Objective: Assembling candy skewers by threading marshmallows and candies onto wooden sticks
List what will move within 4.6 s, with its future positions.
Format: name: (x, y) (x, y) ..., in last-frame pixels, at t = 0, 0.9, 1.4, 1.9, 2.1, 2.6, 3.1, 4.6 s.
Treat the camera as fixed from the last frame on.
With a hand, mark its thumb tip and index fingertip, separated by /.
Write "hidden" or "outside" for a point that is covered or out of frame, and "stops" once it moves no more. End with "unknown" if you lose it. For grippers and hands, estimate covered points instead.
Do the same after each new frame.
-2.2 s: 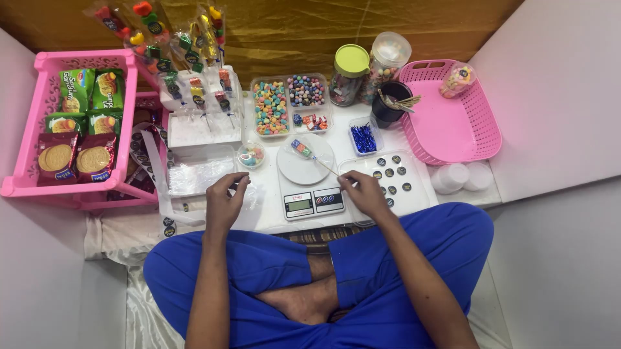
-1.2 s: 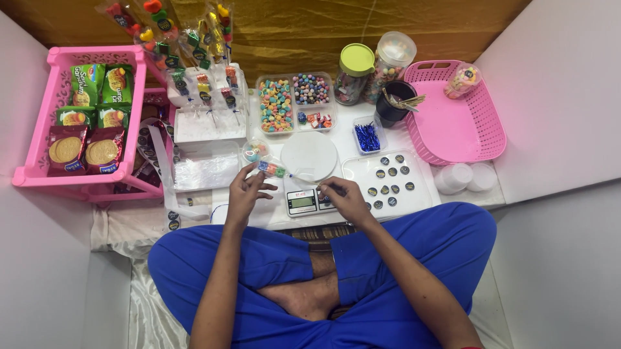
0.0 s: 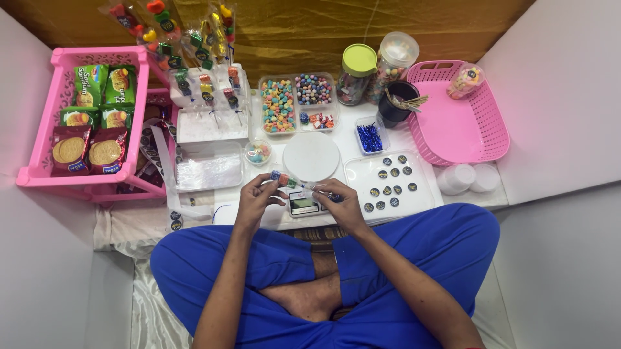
wrapped candy skewer: (290, 183) (287, 182) (274, 181) (290, 159) (285, 164) (290, 169) (284, 166) (302, 173)
round black sticker: (382, 174) (382, 174) (382, 174) (382, 174) (382, 174) (382, 174) (382, 174) (352, 161)
left hand: (278, 182)/(280, 176) (271, 177)/(274, 176) (256, 173)/(263, 171) (288, 188)/(291, 176) (290, 187)/(292, 176) (295, 189)/(300, 184) (292, 186)/(292, 179) (301, 197)/(301, 184)
right hand: (311, 195)/(311, 188) (314, 193)/(316, 187) (298, 204)/(299, 202) (299, 190)/(298, 185) (298, 195)/(295, 190) (297, 205)/(296, 199) (287, 200)/(287, 196) (354, 162)/(355, 149)

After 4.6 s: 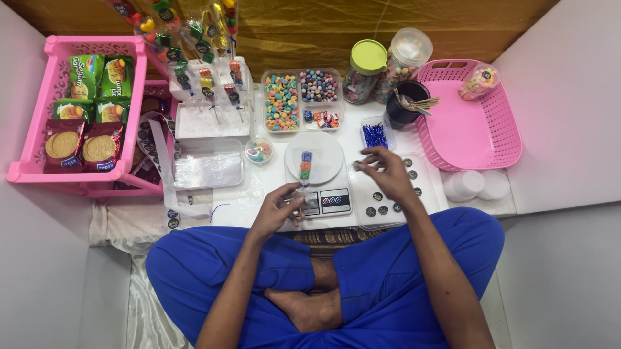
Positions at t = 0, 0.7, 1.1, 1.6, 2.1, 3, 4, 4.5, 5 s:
wrapped candy skewer: (305, 174) (331, 174) (326, 176) stops
round black sticker: (357, 166) (334, 171) (330, 172) (330, 175) (331, 173) hidden hidden (337, 176) (335, 175)
left hand: (302, 200)/(304, 186) (305, 205)/(310, 193) (301, 201)/(309, 192) (301, 195)/(303, 195) (301, 195)/(298, 195) (305, 194)/(302, 189) (309, 195)/(308, 194) stops
right hand: (359, 166)/(361, 153) (343, 167)/(342, 160) (338, 169)/(337, 164) (336, 171)/(335, 166) (339, 169)/(339, 164) (337, 172)/(337, 167) (337, 174)/(336, 168) (343, 173)/(345, 169) (340, 175)/(344, 164)

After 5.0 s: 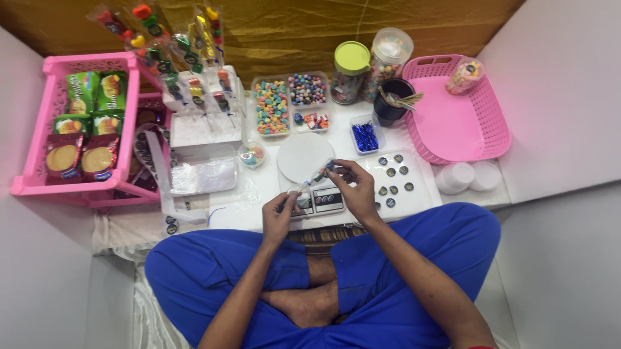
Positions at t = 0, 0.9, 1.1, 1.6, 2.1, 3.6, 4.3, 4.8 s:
wrapped candy skewer: (317, 177) (316, 178) (316, 179) (316, 179) (316, 179) (308, 201) (305, 206) (307, 209)
round black sticker: (322, 173) hidden hidden hidden hidden hidden hidden (307, 210)
left hand: (294, 194)/(301, 194) (294, 195)/(302, 195) (294, 195)/(302, 196) (294, 195)/(302, 197) (293, 196)/(302, 200) (304, 202)/(299, 193) (307, 205)/(303, 201) (306, 200)/(305, 200)
right hand: (328, 173)/(332, 161) (327, 173)/(330, 168) (327, 173)/(329, 169) (326, 174)/(328, 169) (325, 175)/(327, 171) (308, 196)/(309, 190) (305, 198)/(307, 190) (305, 195)/(300, 188)

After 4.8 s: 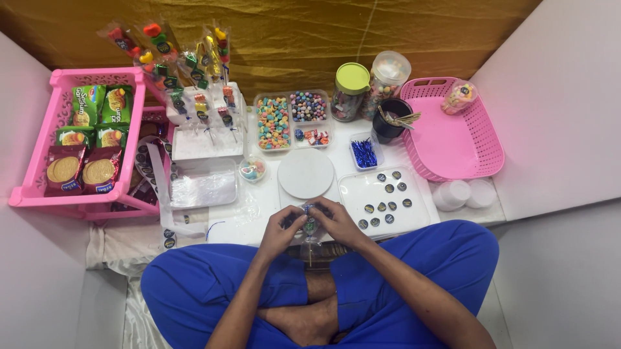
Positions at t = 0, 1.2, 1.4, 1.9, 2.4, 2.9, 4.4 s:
wrapped candy skewer: (310, 225) (313, 208) (310, 214) (286, 205) (165, 120) stops
round black sticker: (310, 226) (313, 209) (310, 215) (286, 205) (165, 119) (166, 120) (168, 116)
left hand: (308, 215)/(307, 216) (307, 219)/(306, 212) (311, 227)/(308, 222) (291, 215)/(287, 210) (172, 131)/(171, 126) (173, 130)/(173, 125) (182, 130)/(177, 123)
right hand: (308, 210)/(302, 204) (317, 204)/(317, 189) (311, 210)/(311, 197) (311, 208)/(308, 194) (307, 209)/(305, 199) (307, 210)/(304, 204) (306, 211)/(304, 207)

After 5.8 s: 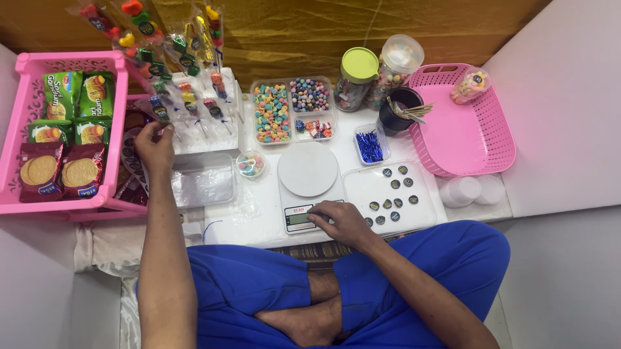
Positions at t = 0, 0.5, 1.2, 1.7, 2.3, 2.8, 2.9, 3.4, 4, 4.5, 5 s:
left hand: (174, 126)/(169, 119) (172, 126)/(166, 119) (203, 184)/(200, 177) (251, 201)/(254, 200) (262, 196)/(271, 198) (300, 154)/(305, 148) (299, 164)/(301, 160) (256, 207)/(258, 202) (265, 216)/(265, 207) (269, 214)/(269, 210) (268, 212)/(269, 210)
right hand: (309, 216)/(308, 212) (309, 216)/(308, 212) (311, 218)/(311, 214) (317, 212)/(314, 207) (311, 250)/(314, 221) (278, 222)/(278, 200) (313, 179)/(311, 162) (431, 155)/(430, 145) (466, 179)/(475, 172) (458, 187)/(484, 172) (462, 186)/(484, 173)

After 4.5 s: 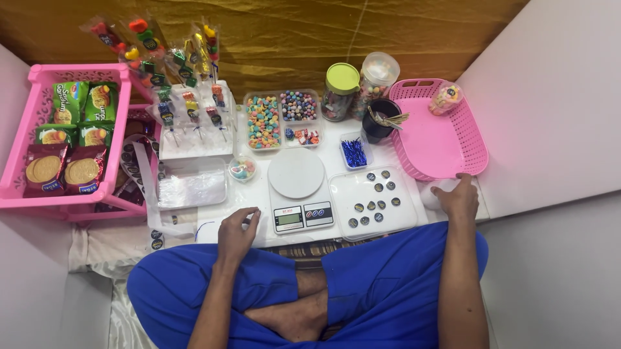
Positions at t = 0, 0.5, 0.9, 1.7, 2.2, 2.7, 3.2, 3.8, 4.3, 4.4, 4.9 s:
bare wooden stick: hidden hidden hidden hidden hidden hidden hidden (393, 119) (412, 133) (388, 140) (390, 131)
left hand: (258, 213)/(258, 210) (257, 211)/(258, 210) (255, 211)/(257, 211) (258, 213)/(258, 213) (259, 213)/(259, 213) (257, 214)/(261, 207) (264, 214)/(263, 220) (263, 215)/(263, 218) (261, 213)/(256, 194) (261, 214)/(256, 195) (264, 216)/(261, 200)
right hand: (435, 189)/(458, 175) (438, 187)/(457, 175) (442, 182)/(466, 173) (435, 189)/(454, 180) (429, 190)/(452, 182) (429, 163)/(435, 156) (404, 123)/(400, 114) (408, 118)/(406, 115) (434, 142)/(435, 138) (419, 159)/(421, 154) (410, 155)/(413, 153)

